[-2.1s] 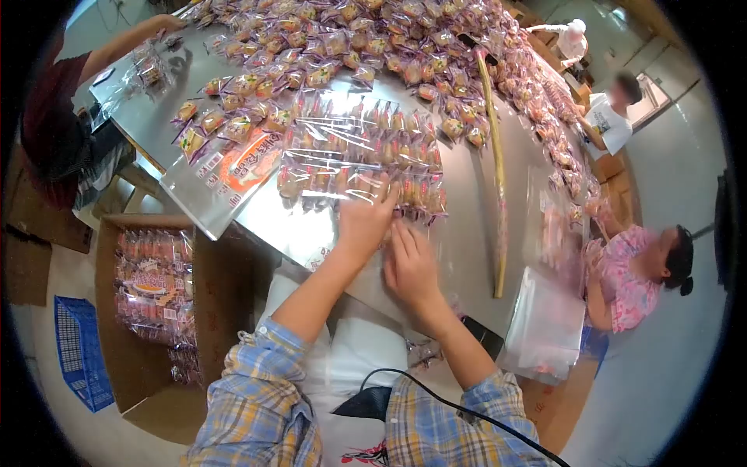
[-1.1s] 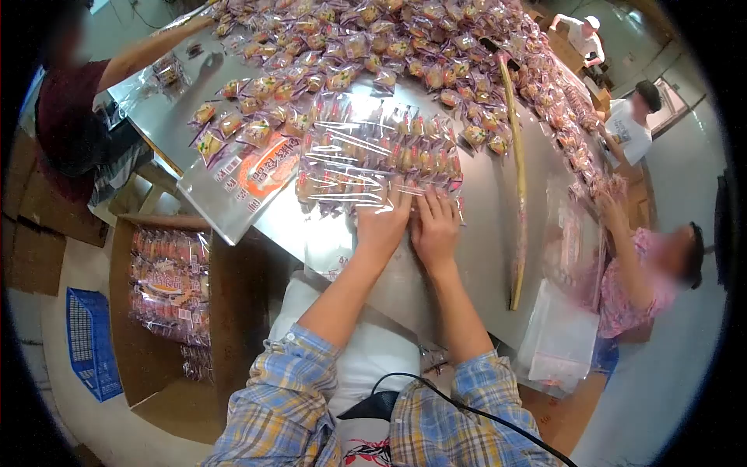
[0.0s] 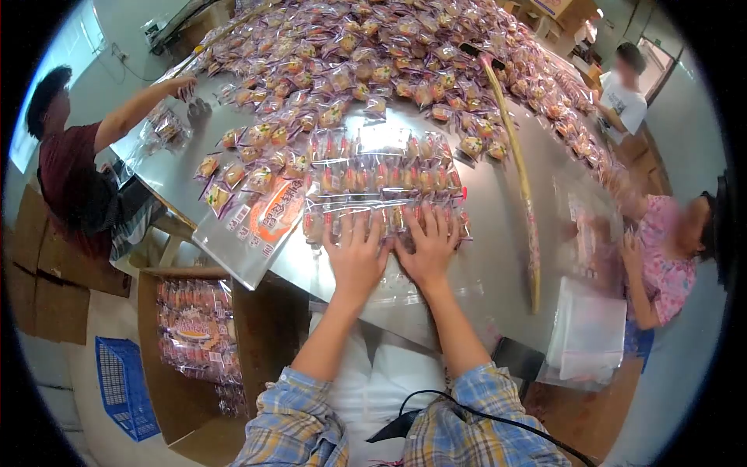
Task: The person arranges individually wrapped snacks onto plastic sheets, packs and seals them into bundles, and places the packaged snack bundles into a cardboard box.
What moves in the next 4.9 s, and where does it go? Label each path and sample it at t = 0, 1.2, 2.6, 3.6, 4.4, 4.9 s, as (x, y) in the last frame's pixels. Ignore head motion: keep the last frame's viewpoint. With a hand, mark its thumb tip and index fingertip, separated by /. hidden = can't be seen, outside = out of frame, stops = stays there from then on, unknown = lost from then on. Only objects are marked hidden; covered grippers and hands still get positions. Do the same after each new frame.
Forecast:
large clear plastic bag filled with rows of snacks: (385, 189) (384, 193) (394, 205) stops
small cake in purple-edged wrapper: hidden hidden (525, 370) (542, 371) (535, 365) (522, 353)
left hand: (388, 243)/(377, 214) (418, 269)/(427, 244) (340, 351)/(346, 346) (497, 386)/(524, 379) (512, 370)/(534, 356) (509, 361)/(524, 342)
right hand: (399, 239)/(410, 215) (462, 250)/(466, 245) (504, 330)/(528, 314) (440, 427)/(442, 418) (409, 439)/(415, 440) (395, 405)/(397, 402)

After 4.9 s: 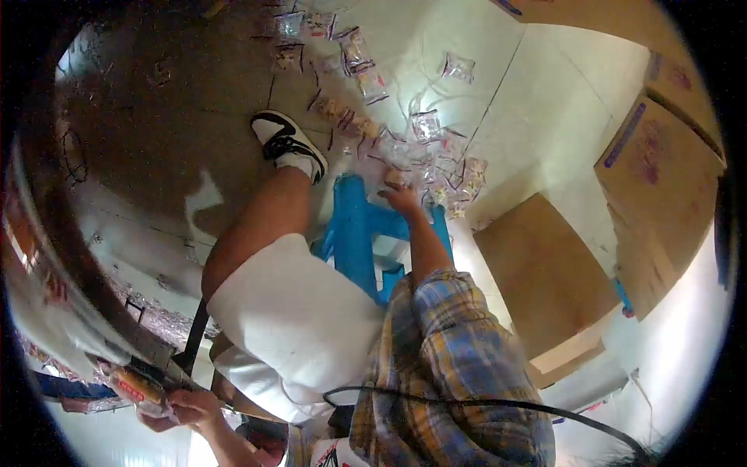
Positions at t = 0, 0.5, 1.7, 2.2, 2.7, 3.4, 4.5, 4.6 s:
large clear plastic bag filled with rows of snacks: (137, 375) (137, 375) (137, 375) (137, 375) (137, 375) (137, 375) (161, 412) (163, 409)
small cake in purple-edged wrapper: (142, 391) (144, 401) (157, 443) outside (169, 457) (78, 329) hidden hidden
small cake in purple-edged wrapper: (398, 177) (389, 166) (482, 167) (279, 440) outside (74, 342) hidden hidden
small cake in wrapper with yellow-green print: (103, 347) (103, 347) (103, 347) (103, 347) (103, 347) (79, 318) (87, 339) (87, 339)
left hand: (165, 387)/(132, 397) (158, 398)/(125, 386) (178, 419)/(157, 440) (292, 454)/(266, 466) (279, 426)/(260, 428) (253, 394)/(250, 390) (250, 438)/(245, 447) (233, 435)/(224, 436)
right hand: (380, 198)/(380, 186) (379, 173)/(381, 170) (476, 162)/(472, 148) outside/(243, 430) (178, 454)/(149, 465) (93, 336)/(69, 337) (230, 410)/(199, 407) (228, 422)/(204, 412)

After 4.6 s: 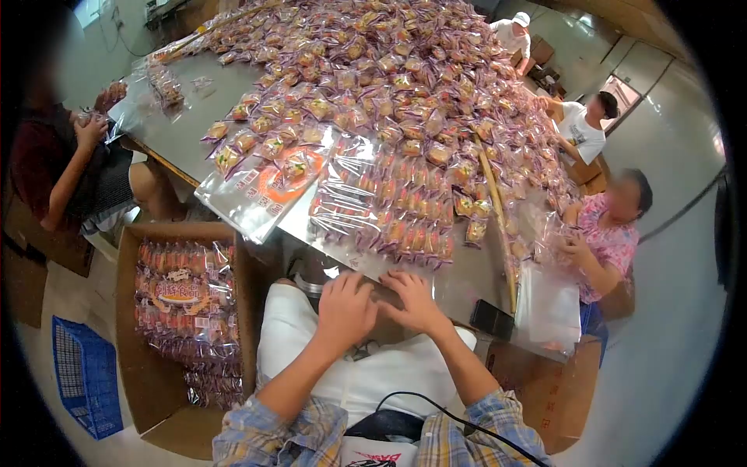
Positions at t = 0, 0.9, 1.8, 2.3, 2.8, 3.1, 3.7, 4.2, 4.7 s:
left hand: (368, 300)/(370, 286) (388, 246)/(394, 234) (384, 239)/(388, 221) (386, 277)/(395, 266) (406, 258)/(408, 238) (398, 255)/(396, 228) (394, 254)/(398, 226) (394, 253)/(397, 226) (400, 264)/(394, 250)
right hand: (381, 303)/(386, 274) (392, 259)/(395, 257) (405, 236)/(407, 218) (401, 302)/(406, 281) (412, 297)/(415, 295) (410, 296)/(415, 295) (409, 295)/(413, 294) (408, 288)/(408, 283) (384, 218)/(395, 198)

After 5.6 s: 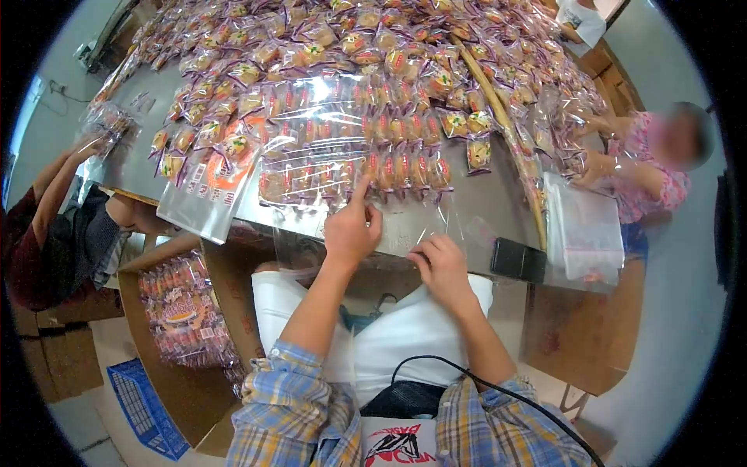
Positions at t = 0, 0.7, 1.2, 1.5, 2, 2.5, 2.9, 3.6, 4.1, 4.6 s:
large clear plastic bag filled with rows of snacks: (354, 142) (356, 144) (356, 143) (356, 148) (354, 148) (355, 147) (353, 147) (356, 158) (353, 164) (367, 185)
left hand: (370, 208)/(363, 175) (371, 208)/(363, 184) (371, 210)/(362, 179) (372, 210)/(363, 178) (374, 212)/(362, 191) (376, 211)/(365, 179) (377, 224)/(366, 171) (277, 280)/(289, 262) (281, 283)/(286, 268) (298, 330)/(302, 322)
right hand: (414, 258)/(418, 251) (417, 255)/(422, 254) (416, 266)/(421, 266) (417, 281)/(422, 280) (414, 275)/(414, 273) (426, 303)/(419, 297) (503, 340)/(504, 340) (495, 319)/(503, 318) (455, 276)/(447, 268) (495, 286)/(504, 268)

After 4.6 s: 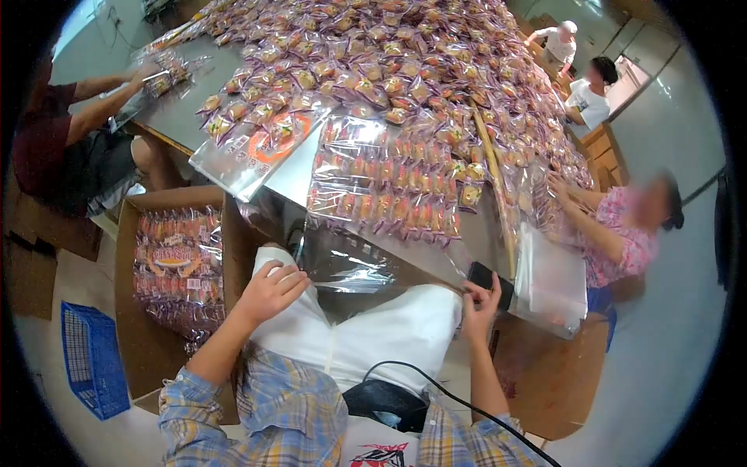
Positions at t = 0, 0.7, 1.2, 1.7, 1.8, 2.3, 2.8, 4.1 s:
large clear plastic bag filled with rows of snacks: (386, 184) (385, 181) (386, 182) (389, 191) (391, 189) (394, 190) (389, 191) (400, 190)
left hand: (296, 288)/(304, 280) (295, 294)/(303, 290) (262, 275)/(264, 257) (425, 253)/(433, 246) (424, 252)/(432, 245) (440, 260)/(445, 254) (436, 247)/(446, 241) (297, 283)/(313, 275)
right hand: (468, 295)/(477, 280) (323, 226)/(316, 221) (384, 275)/(382, 254) (425, 288)/(425, 264) (424, 287)/(422, 264) (418, 293)/(416, 282) (424, 294)/(423, 278) (480, 292)/(485, 279)

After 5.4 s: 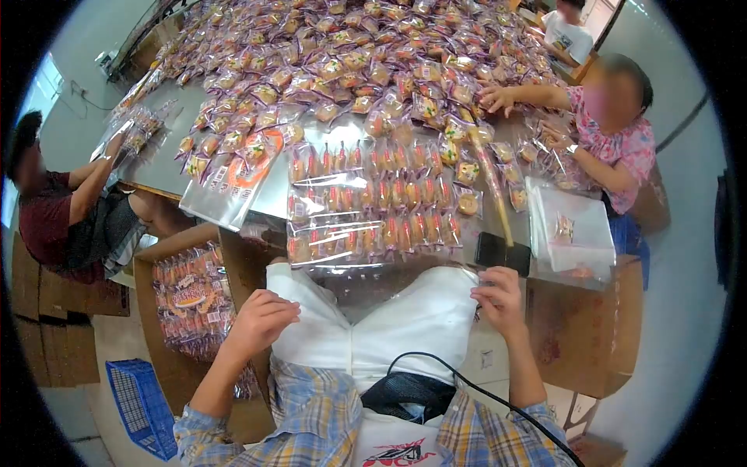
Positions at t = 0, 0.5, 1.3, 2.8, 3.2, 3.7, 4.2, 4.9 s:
large clear plastic bag filled with rows of snacks: (373, 201) (368, 203) (366, 209) (364, 208) (364, 208) (365, 208) (363, 206) (356, 213)
left hand: (290, 318)/(295, 312) (279, 235)/(279, 243) (277, 215)/(281, 221) (279, 217)/(282, 218) (280, 218)/(282, 219) (281, 218)/(275, 226) (282, 219)/(278, 223) (285, 221)/(285, 223)
right hand: (475, 293)/(477, 290) (456, 227)/(456, 231) (448, 207)/(450, 214) (441, 214)/(444, 220) (441, 216)/(442, 220) (440, 213)/(456, 224) (438, 218)/(448, 227) (440, 218)/(449, 213)

